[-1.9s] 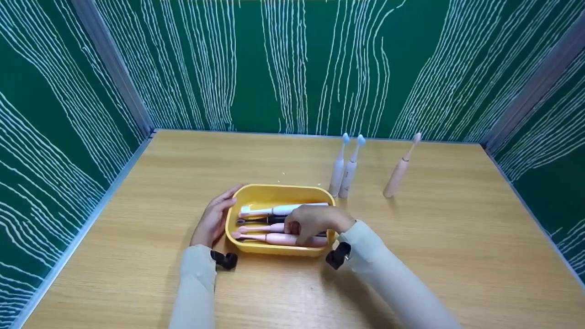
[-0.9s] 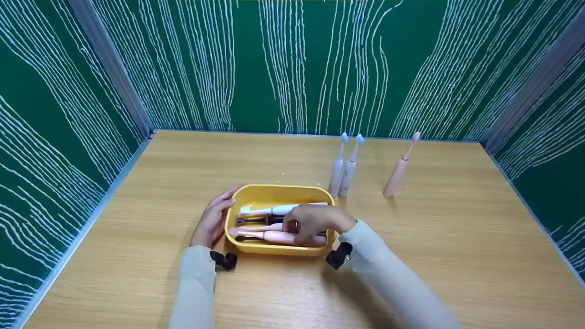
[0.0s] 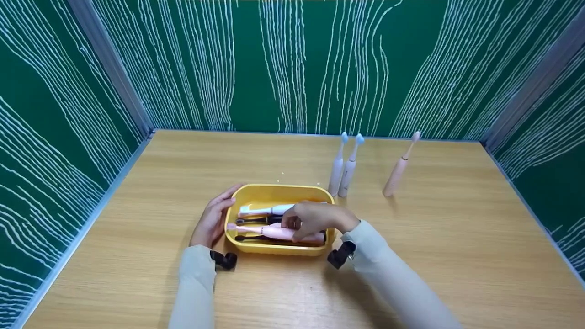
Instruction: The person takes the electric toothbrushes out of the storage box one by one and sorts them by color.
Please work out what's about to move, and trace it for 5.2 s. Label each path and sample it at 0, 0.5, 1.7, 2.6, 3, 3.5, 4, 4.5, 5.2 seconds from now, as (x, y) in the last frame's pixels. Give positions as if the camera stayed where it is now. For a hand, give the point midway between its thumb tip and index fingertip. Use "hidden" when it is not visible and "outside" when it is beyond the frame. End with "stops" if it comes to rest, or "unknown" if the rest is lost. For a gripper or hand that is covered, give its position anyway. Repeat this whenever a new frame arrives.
pink electric toothbrush with metal ring: (279, 233) (280, 231) (288, 221) (298, 198) (306, 189) (318, 182) (332, 173) (349, 169) (368, 166)
right hand: (301, 234) (302, 233) (310, 223) (320, 203) (325, 196) (335, 189) (346, 181) (363, 175) (379, 172)

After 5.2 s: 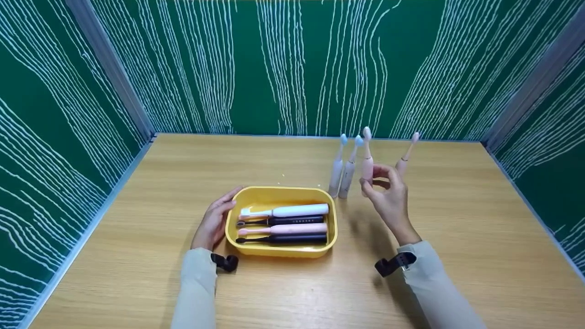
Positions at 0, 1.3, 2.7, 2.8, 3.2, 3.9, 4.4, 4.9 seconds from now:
pink electric toothbrush with metal ring: (367, 167) (397, 170) (407, 174) stops
right hand: (379, 173) (405, 174) (415, 179) stops

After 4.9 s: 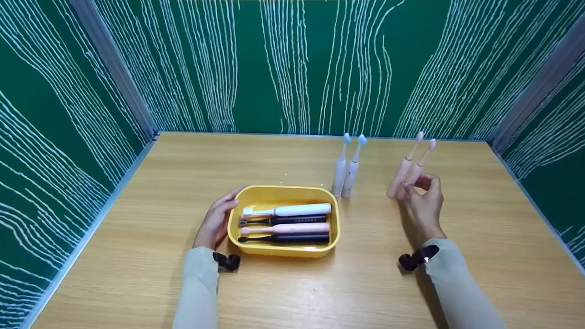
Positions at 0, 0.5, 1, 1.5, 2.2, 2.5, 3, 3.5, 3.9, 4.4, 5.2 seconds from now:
right hand: (424, 179) (424, 178) (423, 178) (422, 179) (426, 174) (430, 171) (434, 169) (427, 167) (411, 169) (397, 170) (373, 170)

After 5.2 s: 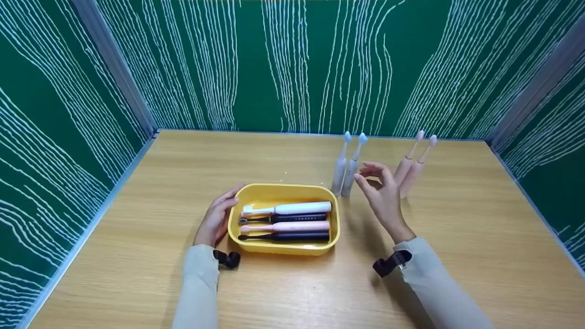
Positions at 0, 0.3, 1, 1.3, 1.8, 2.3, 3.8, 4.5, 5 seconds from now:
right hand: (373, 168) (364, 169) (341, 172) (333, 177) (317, 187) (310, 199) (296, 219) (300, 223) (300, 224)

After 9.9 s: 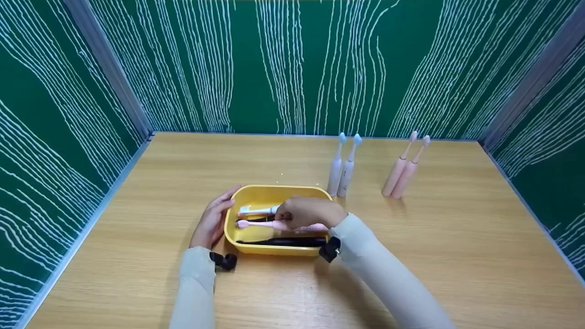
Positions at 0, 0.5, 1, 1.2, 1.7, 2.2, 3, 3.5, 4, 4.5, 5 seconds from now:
plain pink electric toothbrush: (282, 226) (285, 224) (286, 219) (288, 216) (294, 208) (305, 197) (333, 179) (350, 174) (370, 173) (388, 173) (397, 174)
right hand: (294, 225) (294, 223) (295, 217) (296, 213) (301, 204) (311, 194) (343, 177) (362, 172) (383, 169) (401, 169) (410, 170)

